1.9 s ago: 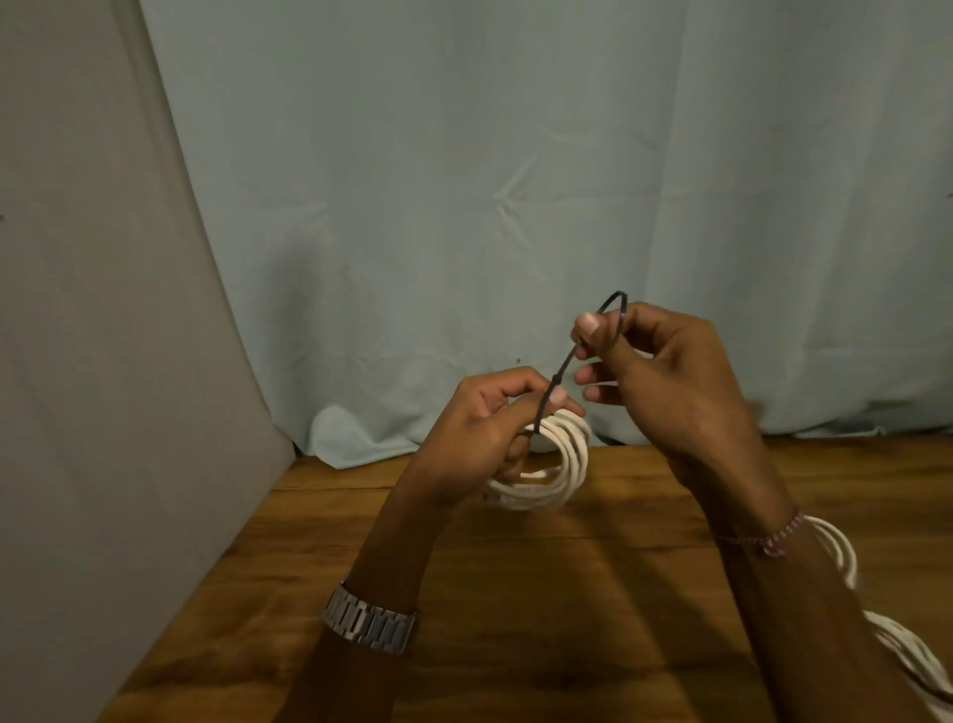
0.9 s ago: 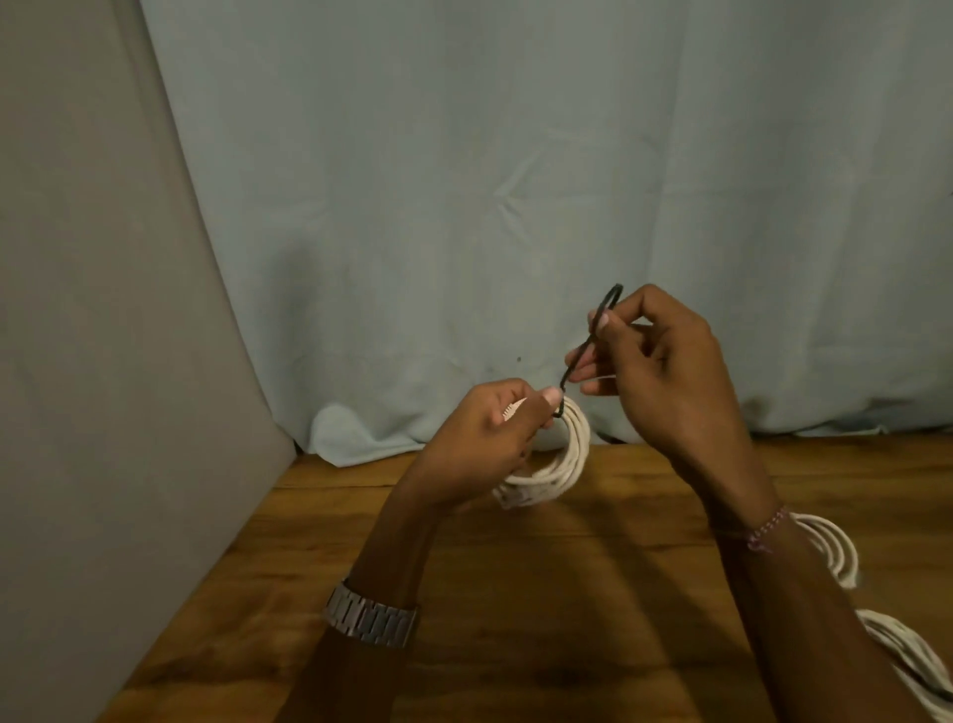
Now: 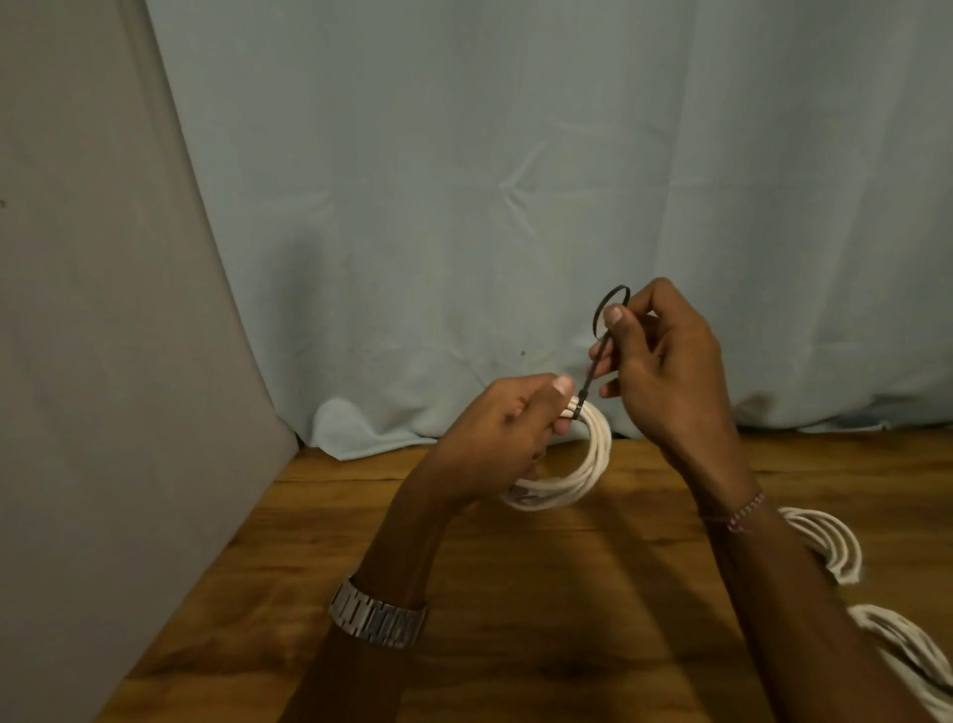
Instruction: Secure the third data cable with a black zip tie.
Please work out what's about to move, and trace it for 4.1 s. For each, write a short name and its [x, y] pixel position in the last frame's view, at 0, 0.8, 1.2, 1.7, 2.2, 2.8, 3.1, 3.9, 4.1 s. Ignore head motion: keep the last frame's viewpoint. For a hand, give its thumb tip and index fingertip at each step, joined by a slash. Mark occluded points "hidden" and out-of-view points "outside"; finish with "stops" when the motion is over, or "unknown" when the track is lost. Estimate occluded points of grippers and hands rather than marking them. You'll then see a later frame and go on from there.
coiled white data cable: [557, 453] [563, 454] [560, 453] [522, 428] [527, 425] [547, 424] [548, 422] [563, 431] [566, 438]
black zip tie: [599, 352] [608, 344] [583, 350] [556, 405] [547, 407] [569, 424] [545, 420] [574, 381] [578, 385]
left hand: [565, 373]/[563, 428] [567, 377]/[562, 431] [553, 370]/[556, 420] [506, 349]/[521, 400] [520, 355]/[526, 394] [533, 354]/[543, 389] [556, 374]/[546, 381] [570, 381]/[550, 390] [574, 388]/[554, 397]
right hand: [617, 305]/[616, 328] [624, 298]/[625, 325] [585, 311]/[593, 340] [553, 404]/[539, 400] [552, 384]/[546, 354] [555, 397]/[560, 376] [545, 381]/[564, 373] [556, 399]/[534, 378] [572, 424]/[539, 388]

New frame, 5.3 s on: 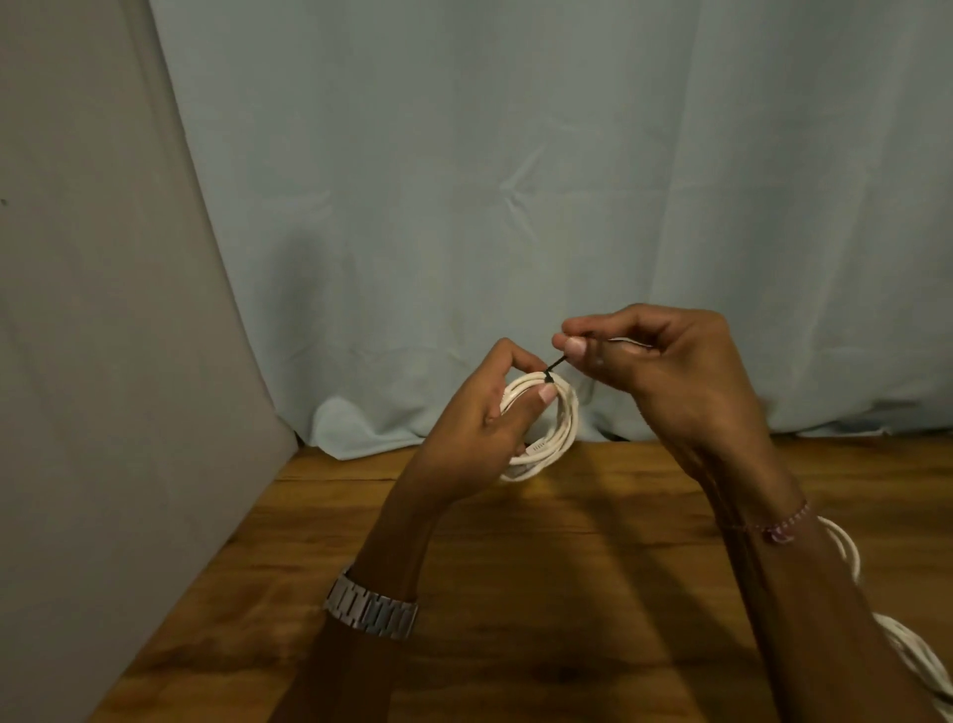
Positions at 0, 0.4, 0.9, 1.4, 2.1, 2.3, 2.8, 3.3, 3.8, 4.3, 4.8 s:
coiled white data cable: [538, 426] [540, 425] [518, 409] [520, 408] [519, 407] [516, 405] [532, 416] [542, 419] [532, 414] [550, 429] [542, 423]
black zip tie: [558, 362] [572, 361] [537, 381] [526, 366] [536, 370] [527, 375] [549, 374] [565, 373] [543, 356] [571, 361] [566, 353]
left hand: [552, 381]/[548, 378] [556, 380]/[545, 381] [516, 366]/[510, 376] [496, 359]/[506, 376] [522, 362]/[526, 369] [516, 359]/[521, 365] [540, 373]/[544, 375] [553, 377]/[556, 374] [534, 368]/[537, 371] [555, 388]/[553, 394] [548, 377]/[550, 392]
right hand: [569, 348]/[569, 329] [567, 347]/[558, 348] [525, 375]/[521, 367] [527, 386]/[516, 365] [544, 407]/[533, 399] [541, 404]/[518, 375] [526, 378]/[564, 341] [551, 382]/[542, 359] [560, 336]/[604, 293] [593, 325]/[586, 334] [595, 324]/[592, 329]

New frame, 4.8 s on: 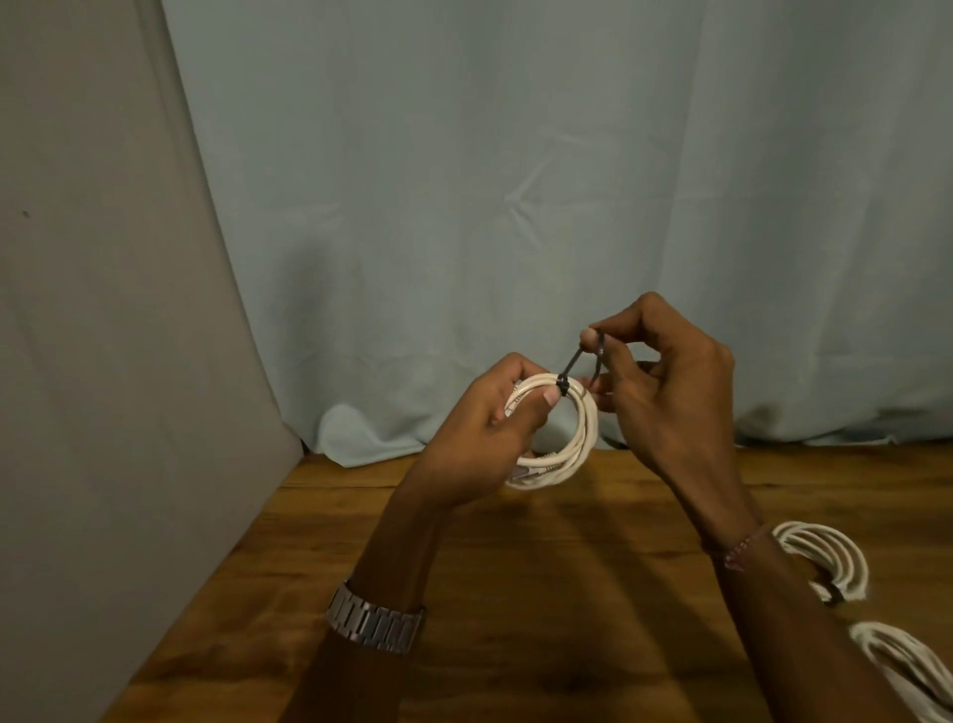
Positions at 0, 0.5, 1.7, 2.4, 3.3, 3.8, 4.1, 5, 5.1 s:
coiled white data cable: [549, 431] [519, 411] [522, 412] [532, 425] [538, 414] [558, 437] [567, 450] [535, 425] [534, 425]
black zip tie: [573, 362] [529, 364] [527, 366] [545, 375] [546, 363] [570, 384] [581, 390] [547, 370] [546, 370]
left hand: [555, 386]/[557, 400] [515, 361]/[518, 383] [513, 367]/[529, 387] [520, 373]/[530, 384] [533, 367]/[538, 399] [554, 389]/[572, 411] [571, 402]/[583, 430] [545, 379]/[552, 388] [545, 381]/[553, 391]
right hand: [602, 333]/[599, 338] [547, 371]/[537, 368] [542, 389]/[524, 379] [531, 393]/[566, 371] [573, 349]/[573, 321] [568, 352]/[572, 358] [572, 357]/[579, 364] [587, 367]/[564, 351] [591, 372]/[564, 358]

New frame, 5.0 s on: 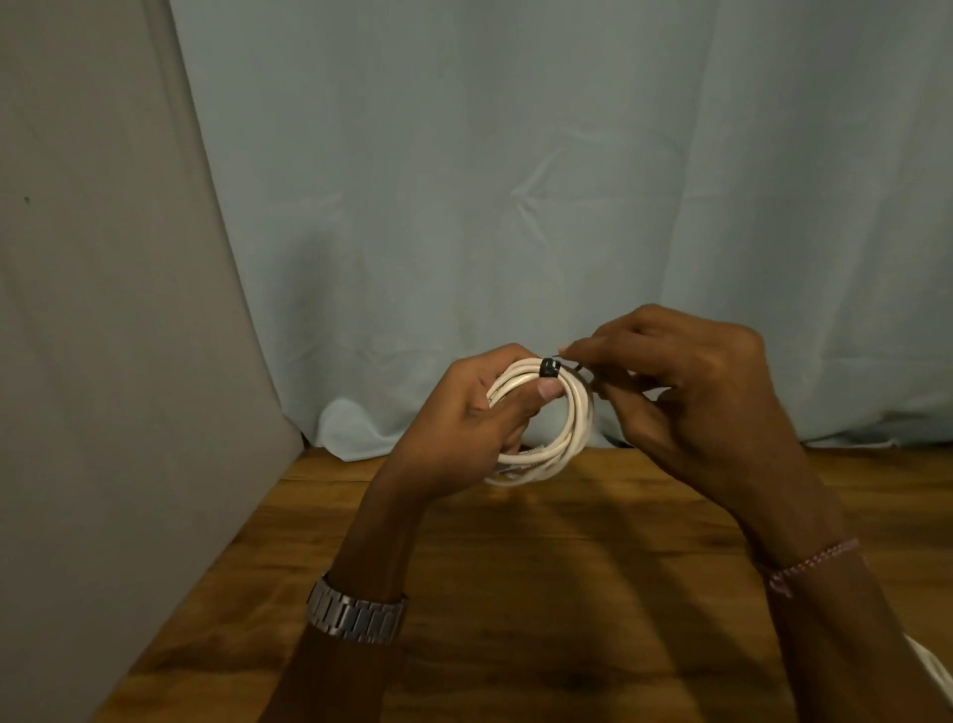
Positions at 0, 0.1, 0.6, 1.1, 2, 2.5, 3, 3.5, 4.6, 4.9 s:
black zip tie: [552, 367] [551, 367] [552, 375] [549, 372] [548, 374] [555, 375] [558, 390] stops
left hand: [551, 375]/[557, 384] [550, 378]/[558, 388] [553, 383]/[553, 394] [550, 384]/[553, 388] [551, 384]/[546, 382] [555, 387]/[552, 386] [557, 395]/[549, 396] [566, 407]/[550, 406] stops
right hand: [594, 364]/[570, 348] [597, 369]/[570, 355] [592, 376]/[565, 364] [597, 375]/[569, 366] [583, 378]/[562, 365] [585, 381]/[573, 360] [571, 390]/[567, 395] [571, 400]/[574, 406] [597, 398]/[582, 388] [573, 390]/[568, 396]

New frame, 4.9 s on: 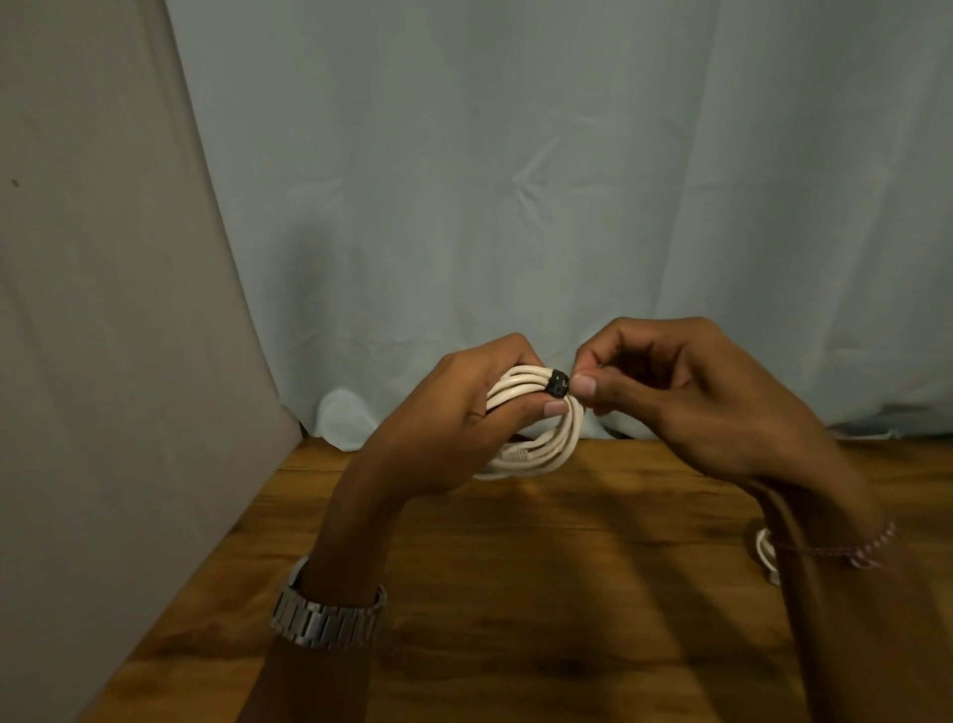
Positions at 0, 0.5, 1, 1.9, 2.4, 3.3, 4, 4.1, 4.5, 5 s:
coiled white data cable: [532, 422] [526, 414] [539, 401] [533, 400] [528, 400] [520, 390] [528, 399] [528, 400] [536, 414] [534, 415]
black zip tie: [558, 383] [548, 367] [556, 355] [548, 347] [533, 346] [533, 335] [547, 349] [547, 352] [548, 363] [537, 363]
left hand: [561, 396]/[545, 394] [546, 380]/[536, 387] [548, 355]/[551, 375] [523, 341]/[527, 368] [517, 334]/[524, 368] [515, 339]/[518, 352] [528, 356]/[530, 349] [530, 357]/[532, 349] [526, 369]/[534, 377] [523, 363]/[533, 350]
right hand: [572, 380]/[567, 386] [528, 381]/[543, 360] [568, 341]/[570, 355] [529, 371]/[549, 325] [547, 351]/[545, 344] [553, 348]/[540, 323] [560, 359]/[560, 334] [560, 360]/[557, 337] [566, 361]/[550, 335] [560, 366]/[546, 350]

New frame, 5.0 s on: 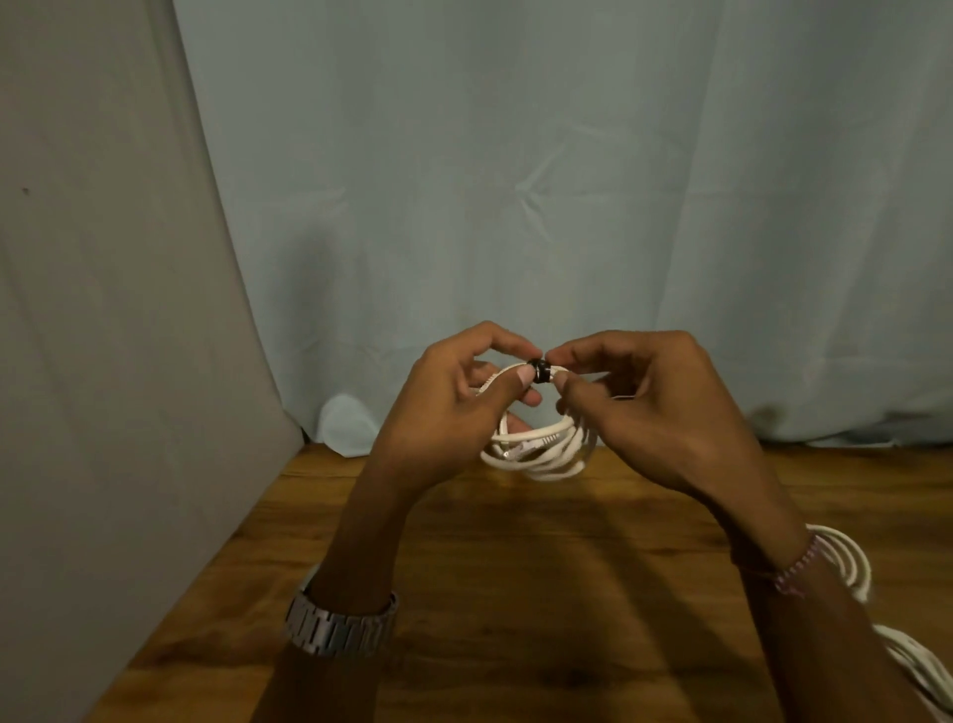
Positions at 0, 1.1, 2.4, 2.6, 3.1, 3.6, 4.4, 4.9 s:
coiled white data cable: [538, 422] [547, 450] [530, 430] [529, 429] [521, 430] [533, 422] [526, 440] [529, 434]
black zip tie: [541, 370] [529, 402] [517, 377] [514, 373] [506, 371] [521, 369] [509, 391] [508, 382]
left hand: [526, 370]/[536, 357] [521, 385]/[515, 385] [507, 396]/[503, 378] [508, 393]/[499, 377] [496, 391]/[485, 387] [507, 379]/[512, 347] [505, 387]/[503, 388] [488, 391]/[489, 384]
right hand: [563, 373]/[549, 357] [558, 389]/[538, 383] [550, 358]/[533, 349] [551, 358]/[535, 347] [542, 356]/[525, 344] [559, 355]/[541, 344] [540, 373]/[524, 366] [547, 365]/[529, 358]

